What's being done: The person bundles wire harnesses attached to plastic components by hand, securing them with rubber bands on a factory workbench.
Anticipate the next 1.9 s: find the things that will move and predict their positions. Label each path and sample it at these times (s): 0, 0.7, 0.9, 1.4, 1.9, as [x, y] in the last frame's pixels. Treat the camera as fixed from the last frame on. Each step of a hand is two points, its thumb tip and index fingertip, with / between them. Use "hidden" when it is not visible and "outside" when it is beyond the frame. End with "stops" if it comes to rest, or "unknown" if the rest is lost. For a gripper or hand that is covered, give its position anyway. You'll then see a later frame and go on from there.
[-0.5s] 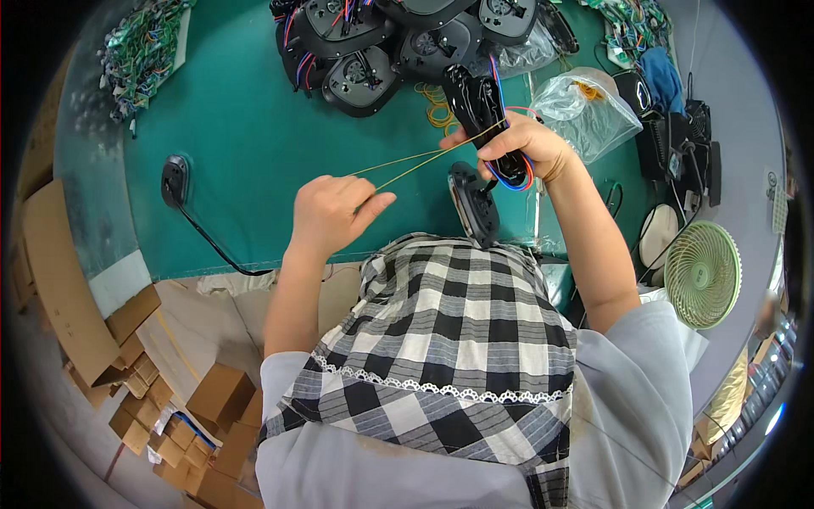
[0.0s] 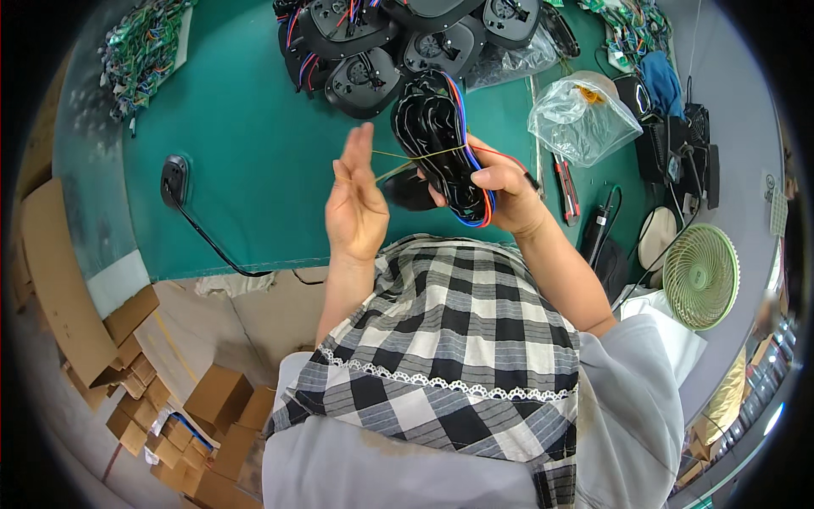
black wire harness with attached plastic housing: [441, 146] [412, 162] [435, 184] [436, 161] [432, 150]
yellow rubber band: [410, 158] [398, 188] [440, 176] [427, 180] [408, 173]
left hand: [315, 164]/[354, 131] [362, 191]/[398, 109] [450, 238]/[458, 134] [411, 194]/[395, 195] [317, 179]/[352, 140]
right hand: [475, 175]/[427, 139] [427, 189]/[427, 173] [426, 205]/[427, 190] [453, 168]/[445, 165] [459, 144]/[442, 141]

